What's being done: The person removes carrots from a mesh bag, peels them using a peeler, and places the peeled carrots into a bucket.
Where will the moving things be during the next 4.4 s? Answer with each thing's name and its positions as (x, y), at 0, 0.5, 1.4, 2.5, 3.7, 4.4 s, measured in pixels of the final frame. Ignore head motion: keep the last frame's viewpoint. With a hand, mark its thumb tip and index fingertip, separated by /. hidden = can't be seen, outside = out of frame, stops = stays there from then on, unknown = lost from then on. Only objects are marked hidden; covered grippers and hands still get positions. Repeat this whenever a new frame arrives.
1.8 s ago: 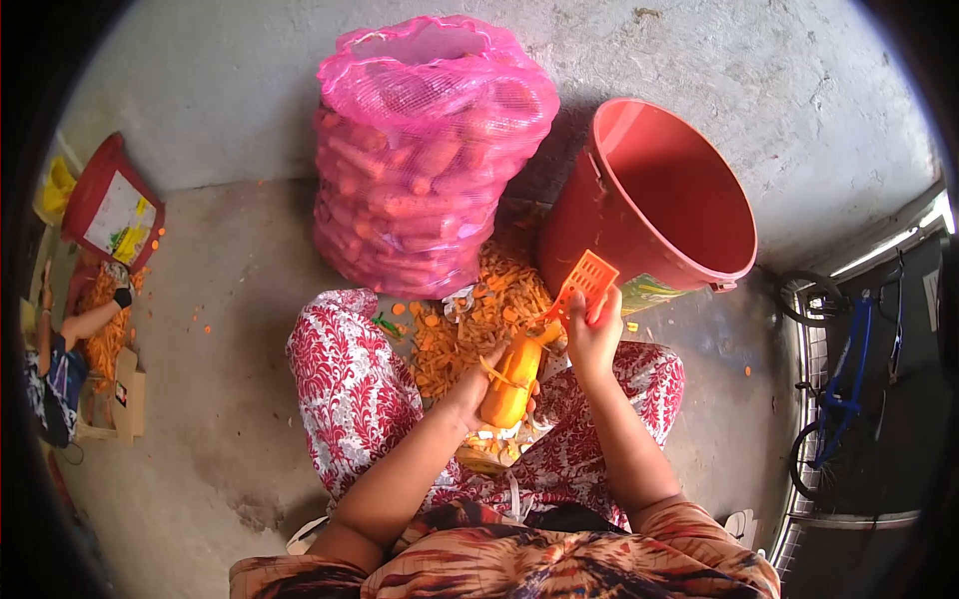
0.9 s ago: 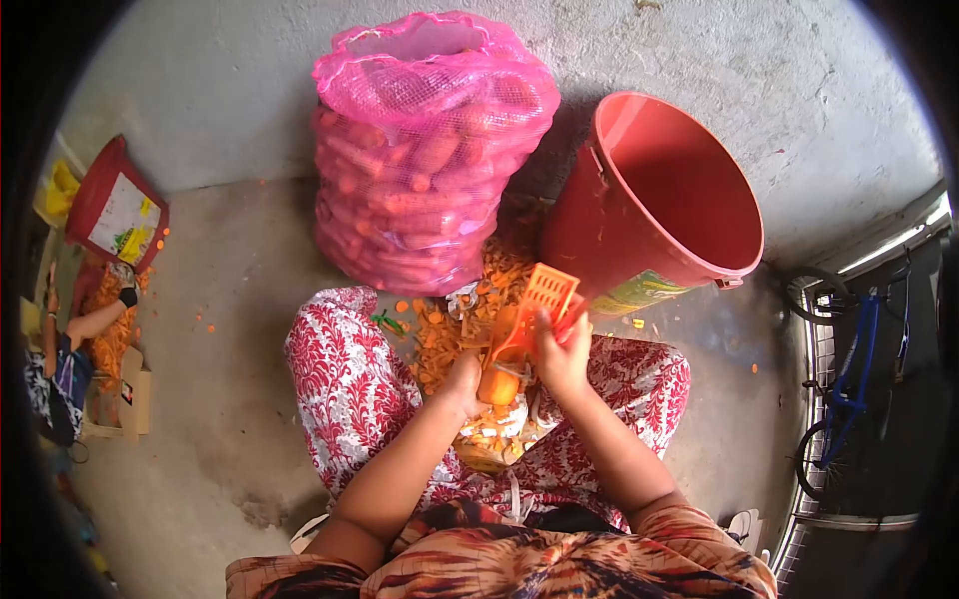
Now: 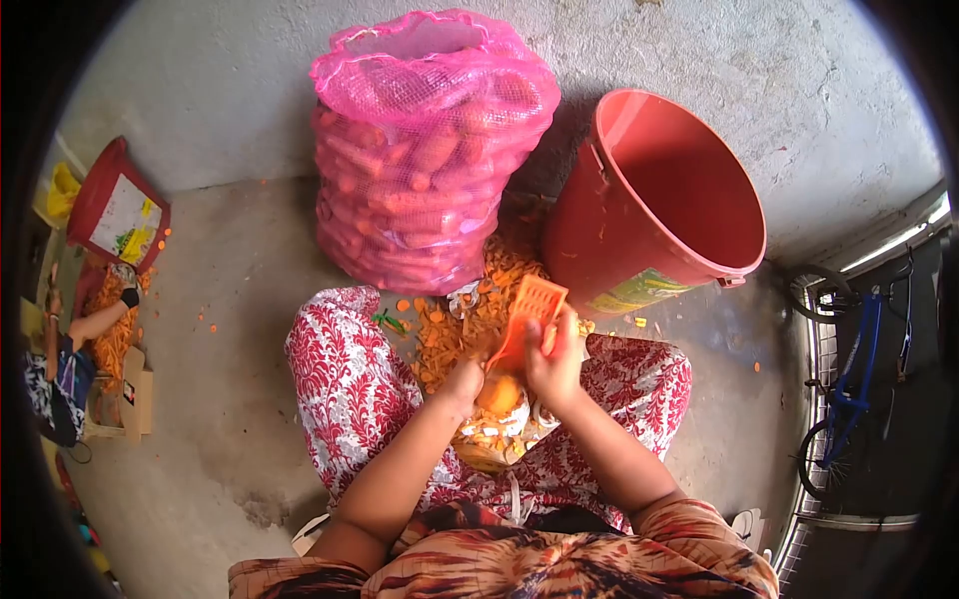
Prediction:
thick orange carrot: (502, 383) (502, 367) (512, 377) (519, 357) (519, 352) (517, 349)
orange plastic peeler with grater: (527, 322) (540, 323) (572, 295) (580, 285) (568, 284) (565, 285)
small red-handled knife: (550, 337) (574, 335) (587, 314) (604, 298) (599, 295) (594, 295)
left hand: (487, 333)/(517, 342) (487, 335)/(521, 355) (499, 346)/(529, 365) (532, 382)/(520, 345) (529, 371)/(517, 338) (514, 363)/(505, 329)
right hand: (538, 318)/(550, 305) (548, 324)/(561, 306) (570, 299)/(586, 287) (582, 286)/(595, 278) (572, 281)/(579, 272) (569, 288)/(579, 278)

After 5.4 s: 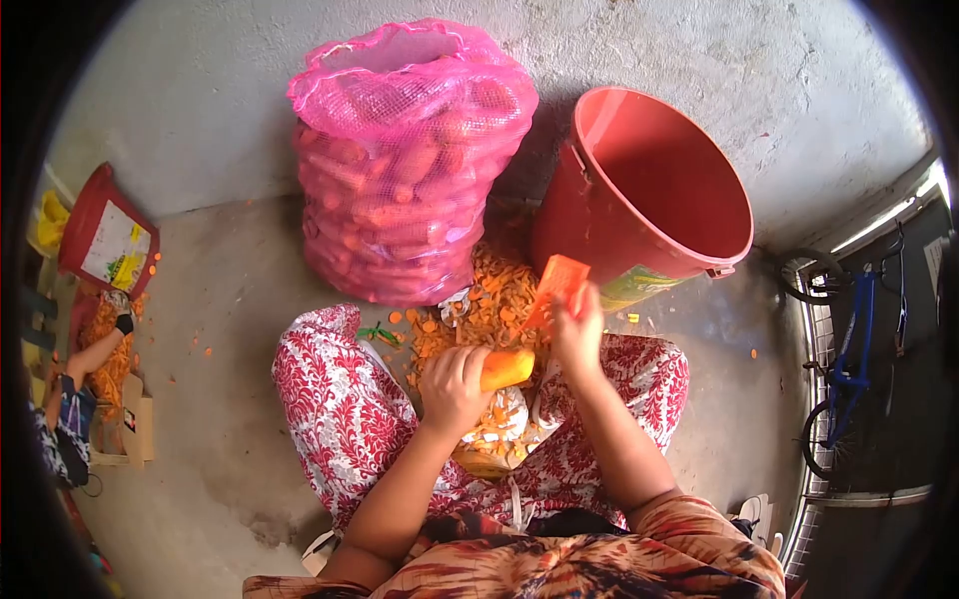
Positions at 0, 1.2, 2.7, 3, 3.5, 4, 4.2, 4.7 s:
orange plastic peeler with grater: (556, 294) (582, 292) (540, 299) (515, 320) (543, 302) (583, 266) (605, 268) (518, 329)
small red-handled knife: (578, 298) (568, 345) (570, 298) (534, 336) (564, 315) (594, 284) (619, 288) (540, 341)
left hand: (487, 376)/(484, 351) (502, 373)/(508, 352) (480, 337)/(512, 348) (480, 341)/(511, 351) (482, 339)/(512, 347) (474, 340)/(504, 349) (480, 340)/(509, 350) (481, 337)/(511, 347)
right hand: (559, 298)/(566, 288) (583, 285)/(585, 278) (536, 306)/(550, 294) (511, 336)/(534, 301) (537, 307)/(562, 288) (581, 275)/(596, 271) (595, 274)/(620, 262) (517, 338)/(538, 311)

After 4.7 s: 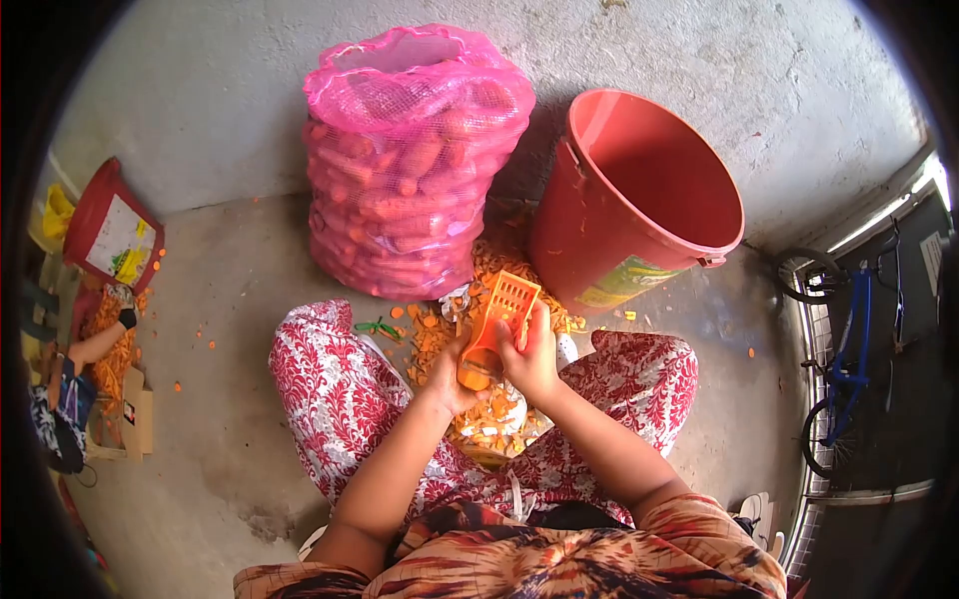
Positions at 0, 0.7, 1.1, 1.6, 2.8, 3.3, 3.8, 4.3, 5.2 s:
thick orange carrot: (477, 368) (478, 371) (488, 351) (493, 351) (494, 345) (483, 354) (494, 343) (499, 348) (467, 329)
orange plastic peeler with grater: (502, 317) (503, 319) (611, 257) (582, 262) (578, 266) (509, 312) (565, 269) (628, 252) (536, 299)
small red-handled knife: (523, 329) (524, 330) (625, 276) (596, 280) (598, 282) (590, 286) (583, 290) (641, 268) (553, 304)
left hand: (467, 326)/(497, 337) (466, 333)/(496, 343) (464, 336)/(498, 351) (472, 337)/(503, 355) (506, 363)/(494, 334) (507, 365)/(488, 341) (505, 365)/(489, 342) (505, 372)/(487, 347) (458, 318)/(462, 310)
right hand: (500, 326)/(521, 300) (503, 327)/(524, 301) (605, 259)/(625, 252) (575, 268)/(592, 258) (575, 270)/(586, 259) (509, 319)/(527, 297) (560, 275)/(579, 264) (624, 254)/(641, 249) (536, 305)/(548, 289)

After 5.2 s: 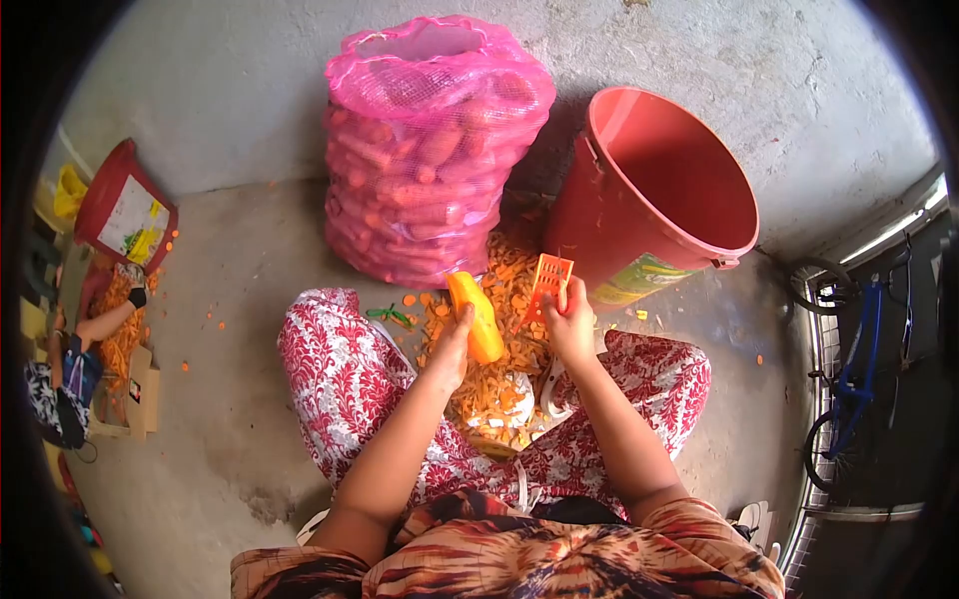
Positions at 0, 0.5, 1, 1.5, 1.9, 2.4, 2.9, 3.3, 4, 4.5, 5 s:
thick orange carrot: (477, 317) (479, 312) (465, 303) (467, 296) (469, 310) (470, 310) (445, 325) stops
orange plastic peeler with grater: (547, 291) (532, 329) (510, 351) (526, 322) (513, 328) (508, 338) (486, 355) (479, 349) (469, 360) stops
small red-handled knife: (563, 297) (546, 326) (545, 335) (544, 345) (527, 329) (523, 332) (483, 356) (479, 352) (474, 352) (482, 350) (484, 346)
left hand: (468, 306)/(472, 299) (469, 318)/(470, 300) (429, 306)/(454, 291) (432, 310)/(441, 293) (442, 336)/(435, 309) (426, 325)/(431, 300) (396, 304)/(415, 305) (396, 311)/(410, 305) (388, 313)/(406, 307) stops
right hand: (547, 297)/(559, 281) (530, 335)/(532, 324) (511, 356)/(503, 342) (526, 326)/(527, 308) (513, 337)/(516, 324) (503, 344)/(503, 327) (484, 364)/(494, 336) (477, 364)/(490, 333) (468, 361)/(478, 342) stops

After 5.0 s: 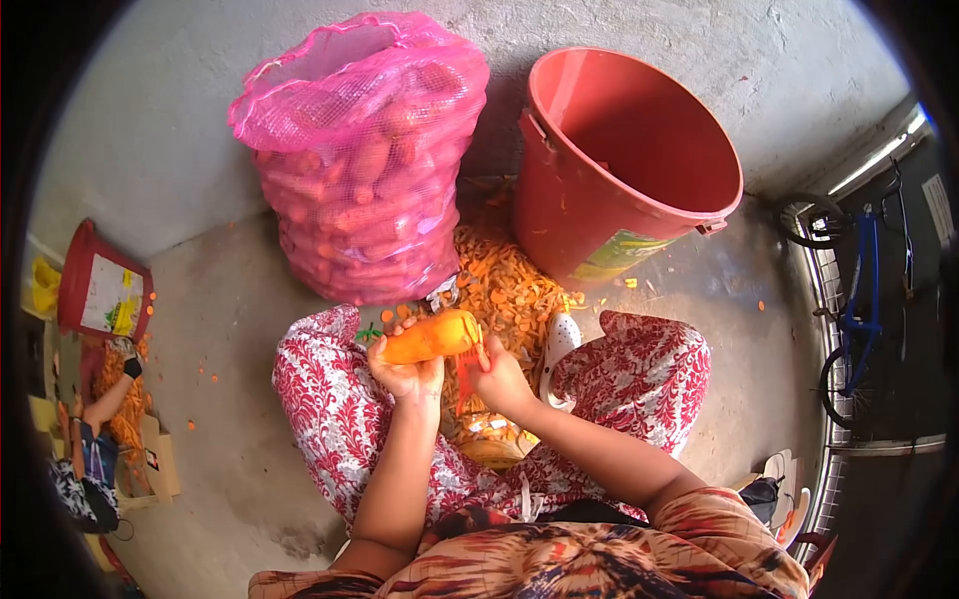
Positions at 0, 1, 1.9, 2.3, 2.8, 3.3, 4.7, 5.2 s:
thick orange carrot: (432, 338) (435, 341) (481, 390) (444, 330) (659, 150) hidden hidden hidden
orange plastic peeler with grater: (472, 362) (476, 371) (479, 336) (471, 375) (461, 377) (446, 388) (461, 337) (460, 342)
small red-handled knife: (481, 352) (483, 358) (515, 333) (511, 367) (505, 412) hidden (490, 365) (490, 371)
left hand: (380, 338)/(394, 333) (384, 333)/(395, 331) (449, 356)/(459, 361) (407, 299)/(417, 300) (639, 63)/(598, 30) (308, 82)/(304, 92) (345, 96)/(322, 101) (352, 104)/(333, 109)
right hand: (473, 364)/(480, 354) (475, 364)/(486, 353) (480, 343)/(476, 342) (482, 395)/(472, 378) (480, 389)/(478, 372) (476, 400)/(459, 375) (473, 343)/(472, 334) (475, 348)/(473, 340)

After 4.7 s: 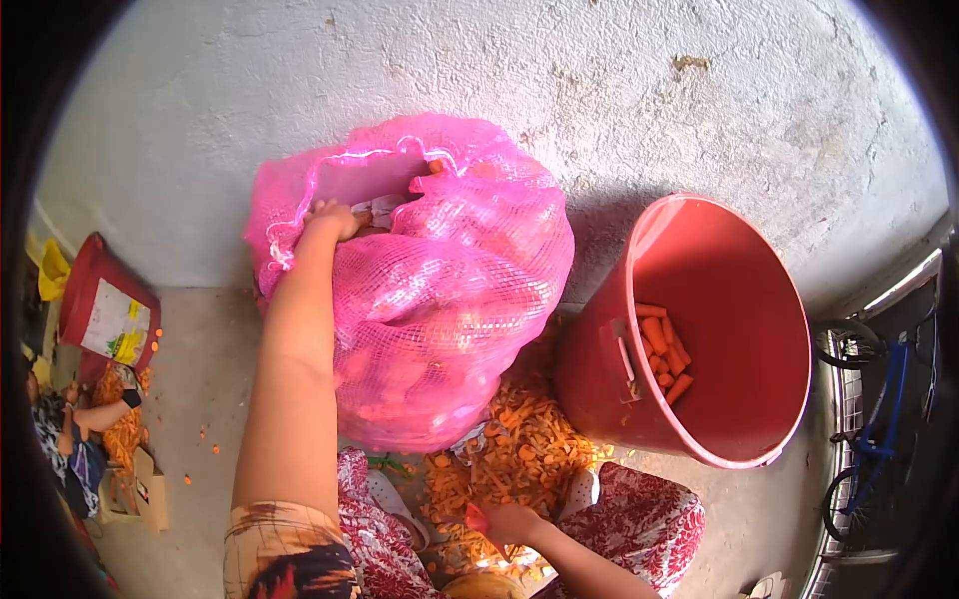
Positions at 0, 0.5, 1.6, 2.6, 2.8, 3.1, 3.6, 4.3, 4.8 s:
orange plastic peeler with grater: (475, 518) (473, 520) (517, 534) outside outside outside outside outside (669, 536)
small red-handled knife: (501, 550) (499, 553) (561, 563) outside outside outside outside outside (691, 541)
left hand: (369, 215)/(343, 210) (379, 222)/(358, 217) outside outside outside outside outside outside outside
right hand: (486, 528)/(486, 513) (487, 530)/(487, 517) (523, 544)/(518, 524) outside outside outside outside outside (668, 540)/(687, 527)

